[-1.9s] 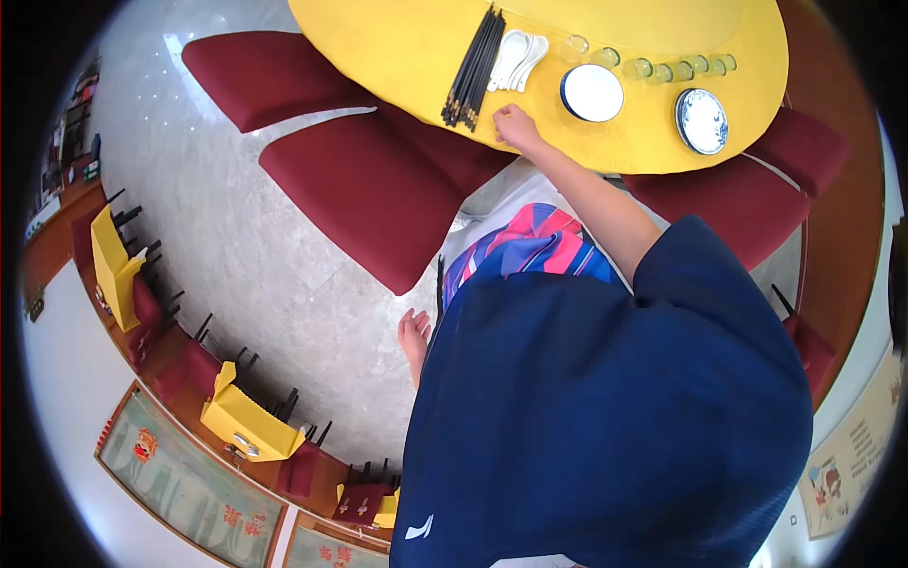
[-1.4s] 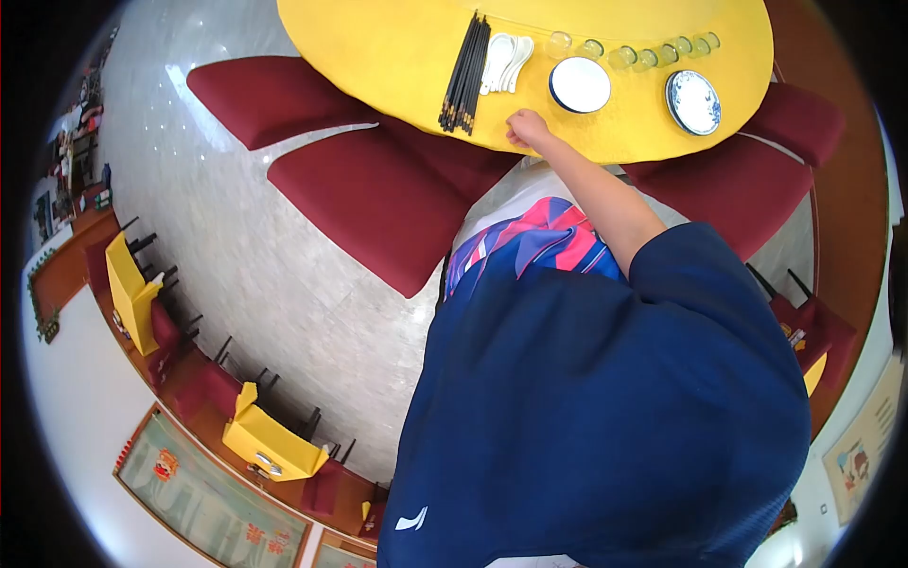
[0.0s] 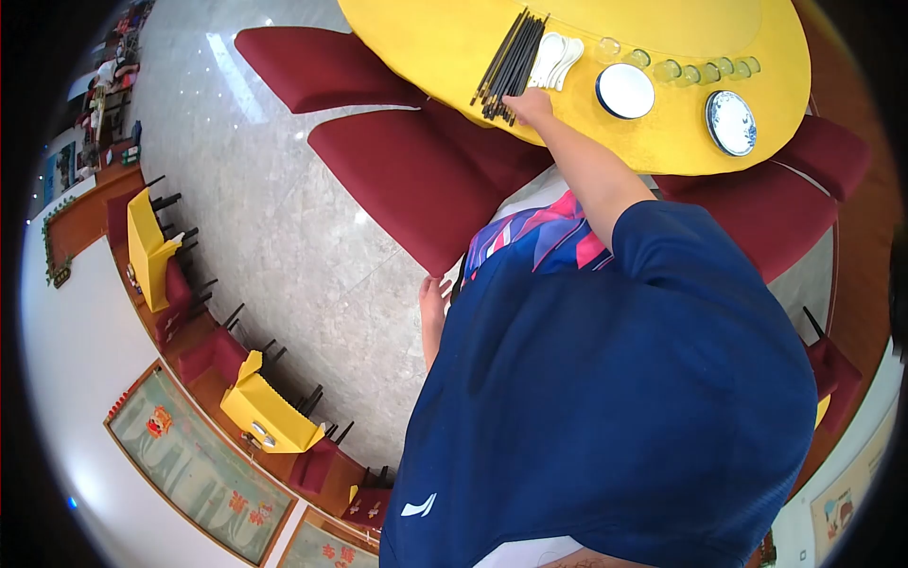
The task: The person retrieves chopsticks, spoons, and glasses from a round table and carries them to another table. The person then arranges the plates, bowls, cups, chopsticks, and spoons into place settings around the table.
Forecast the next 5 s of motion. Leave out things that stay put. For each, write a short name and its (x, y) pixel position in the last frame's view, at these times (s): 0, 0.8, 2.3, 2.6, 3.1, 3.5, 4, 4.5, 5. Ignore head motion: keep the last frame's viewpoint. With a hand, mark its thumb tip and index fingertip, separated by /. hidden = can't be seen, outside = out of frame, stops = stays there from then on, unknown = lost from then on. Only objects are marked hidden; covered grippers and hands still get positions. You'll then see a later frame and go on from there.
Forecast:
bundle of black chopsticks: (518, 67) (523, 75) (534, 80) (538, 67) (527, 74) (536, 109) (465, 168) (422, 198) (414, 184)
left hand: (435, 273)/(439, 269) (442, 285)/(447, 282) (525, 110)/(512, 98) (545, 104)/(520, 91) (530, 106)/(526, 109) (543, 154)/(552, 150) (488, 246)/(505, 218) (458, 266)/(473, 249) (461, 222)/(472, 208)
right hand: (506, 101)/(519, 114) (508, 105)/(529, 111) (537, 124)/(546, 131) (546, 114)/(545, 102) (539, 107)/(530, 102) (541, 130)/(543, 143) (481, 211)/(478, 210) (433, 236)/(446, 242) (495, 93)/(511, 107)

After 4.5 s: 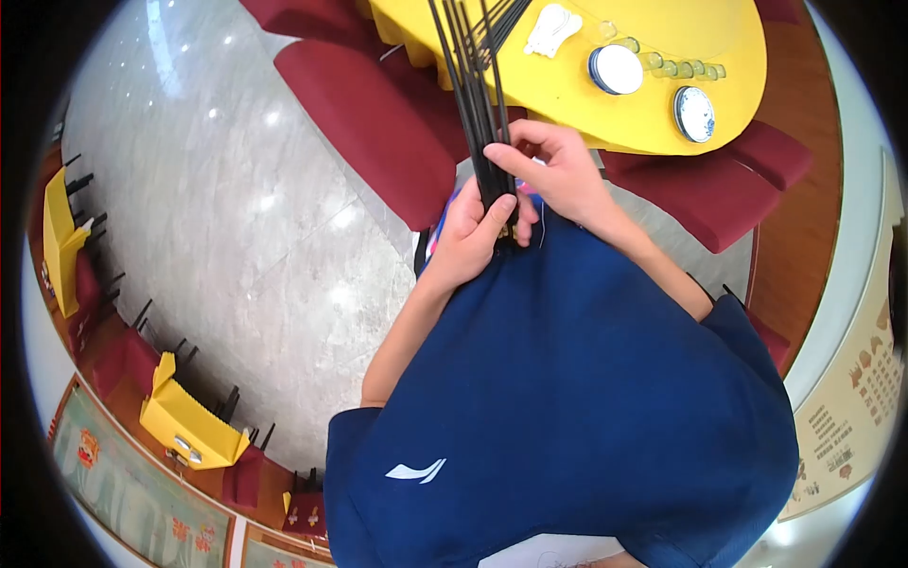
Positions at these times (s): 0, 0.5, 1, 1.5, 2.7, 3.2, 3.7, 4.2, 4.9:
bundle of black chopsticks: (481, 106) (446, 103) (514, 75) (506, 70) (383, 145) (510, 137) (515, 168) (474, 165) (478, 82)
left hand: (509, 196)/(521, 180) (497, 152)/(504, 140) (559, 120)/(547, 98) (529, 124)/(528, 126) (450, 164)/(430, 134) (577, 169)/(524, 97) (585, 209)/(532, 123) (553, 209)/(544, 156) (505, 110)/(516, 109)
right hand: (494, 151)/(500, 164) (488, 47)/(499, 64) (501, 58)/(506, 68) (541, 156)/(546, 158) (484, 53)/(499, 66) (490, 55)/(496, 57) (488, 49)/(499, 61) (492, 50)/(500, 58) (512, 63)/(518, 77)

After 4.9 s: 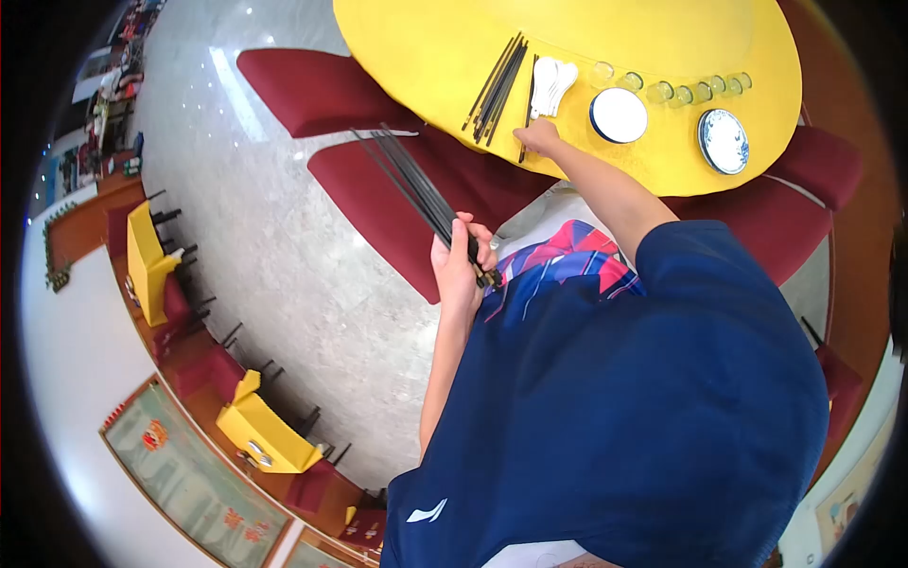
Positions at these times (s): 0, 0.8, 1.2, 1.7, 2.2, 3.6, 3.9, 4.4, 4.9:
bundle of black chopsticks: (427, 202) (520, 199) (424, 299) (351, 406) (309, 442) (263, 462) (267, 462) (267, 458) (268, 447)
left hand: (454, 222)/(466, 217) (539, 223)/(537, 240) (453, 331)/(461, 340) (359, 432)/(369, 428) (307, 445)/(307, 444) (259, 467)/(260, 464) (259, 463)/(260, 461) (264, 456)/(266, 458) (267, 462)/(269, 460)
right hand: (517, 134)/(527, 146) (546, 159)/(537, 154) (356, 318)/(373, 326) (311, 440)/(323, 438) (289, 475)/(290, 470) (254, 478)/(254, 476) (259, 477)/(258, 475) (260, 476)/(260, 475) (249, 442)/(250, 444)

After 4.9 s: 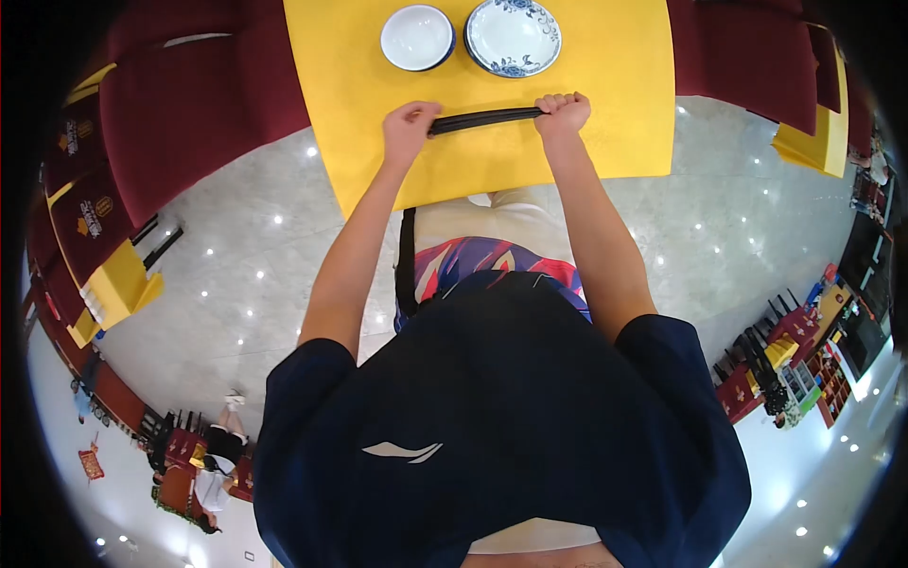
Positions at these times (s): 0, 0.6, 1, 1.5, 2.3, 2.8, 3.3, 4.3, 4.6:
bundle of black chopsticks: (485, 118) (462, 98) (466, 95) (465, 90) (455, 92) (455, 92) (455, 92) hidden hidden
left hand: (436, 104)/(439, 113) (395, 82)/(405, 90) (399, 80)/(403, 82) (399, 74)/(393, 67) (427, 113)/(386, 82) (394, 229)/(367, 215) (566, 347)/(568, 349) (560, 409)/(556, 407) (554, 428)/(553, 424)
right hand: (574, 92)/(571, 106) (544, 88)/(527, 91) (545, 88)/(528, 91) (541, 86)/(530, 83) (516, 129)/(522, 130) (533, 191)/(529, 158) (561, 230)/(547, 218) (469, 391)/(470, 385) (454, 437)/(451, 434)

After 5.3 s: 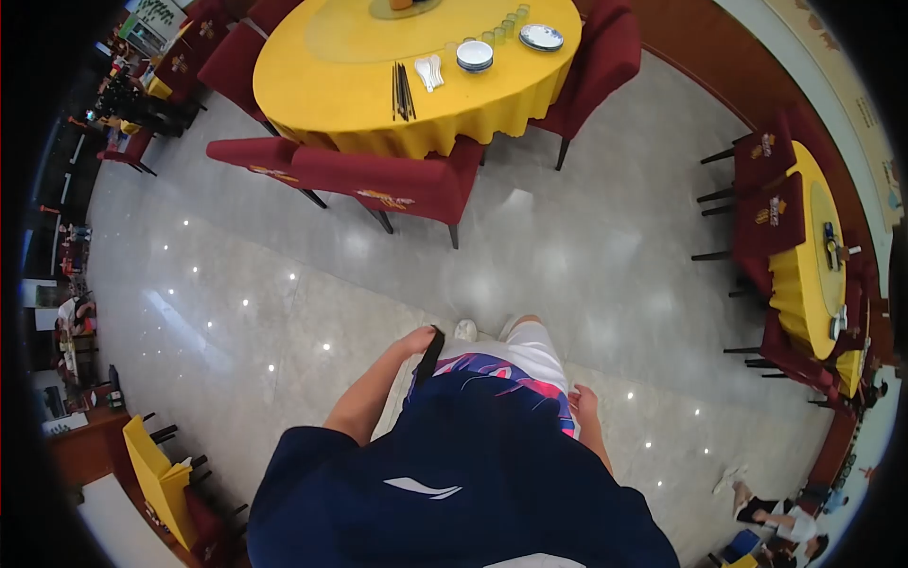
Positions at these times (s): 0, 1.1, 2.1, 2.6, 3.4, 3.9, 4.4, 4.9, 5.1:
stack of white soup spoons: (426, 71) (421, 72) (414, 75) outside (459, 9) (436, 38) (417, 51) (474, 77) (509, 85)
white soup spoon: hidden hidden hidden (412, 59) (412, 59) (408, 57) (404, 54) (494, 70) hidden
left hand: (441, 334)/(442, 339) (438, 80)/(422, 86) (424, 82)/(426, 84) (472, 10)/(475, 12) (468, 13)/(480, 20) (455, 42)/(462, 45) (436, 56)/(445, 55) (480, 83)/(495, 86) (522, 93)/(529, 95)
right hand: (573, 387)/(570, 385) (623, 169)/(622, 178) (595, 105)/(593, 112) outside/(509, 5) (450, 4)/(441, 7) (406, 72)/(400, 68) (392, 45)/(390, 44) (481, 52)/(481, 59) (496, 78)/(496, 85)

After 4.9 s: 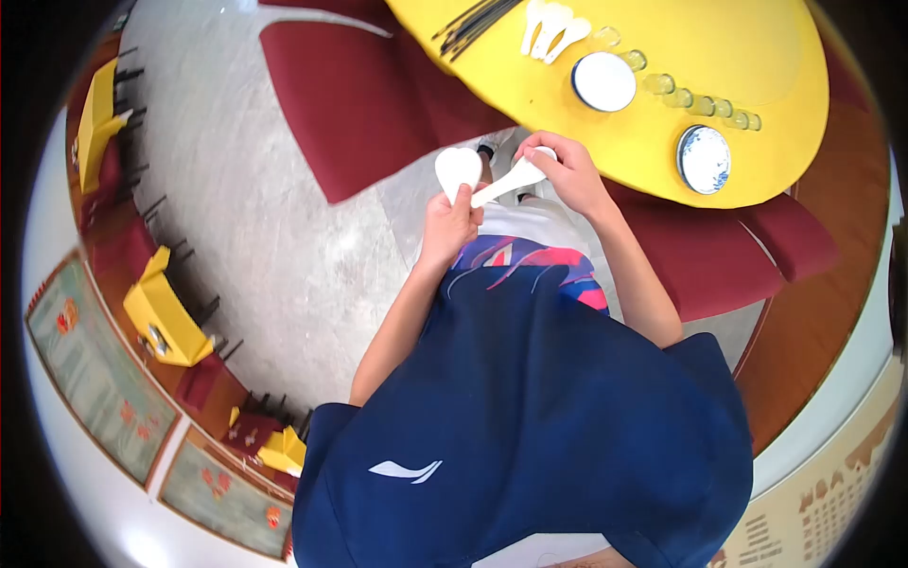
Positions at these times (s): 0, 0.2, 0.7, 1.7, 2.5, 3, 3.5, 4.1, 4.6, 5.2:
stack of white soup spoons: (458, 175) (466, 233) (302, 334) (192, 345) (158, 335) (164, 333) (164, 338) (165, 340) (168, 344) hidden
left hand: (463, 182)/(487, 193) (473, 251)/(485, 254) (303, 343)/(317, 343) (188, 345)/(192, 343) (155, 341)/(157, 338) (164, 341)/(166, 339) (164, 345)/(164, 345) (168, 348)/(163, 347) (179, 348)/(174, 345) (183, 317)/(183, 314)
right hand: (526, 151)/(520, 152) (476, 206)/(473, 205) (283, 334)/(292, 323) (185, 354)/(186, 344) (155, 333)/(157, 332) (160, 333)/(163, 332) (162, 336)/(161, 331) (165, 341)/(163, 334) (183, 323)/(183, 317) (240, 341)/(244, 341)

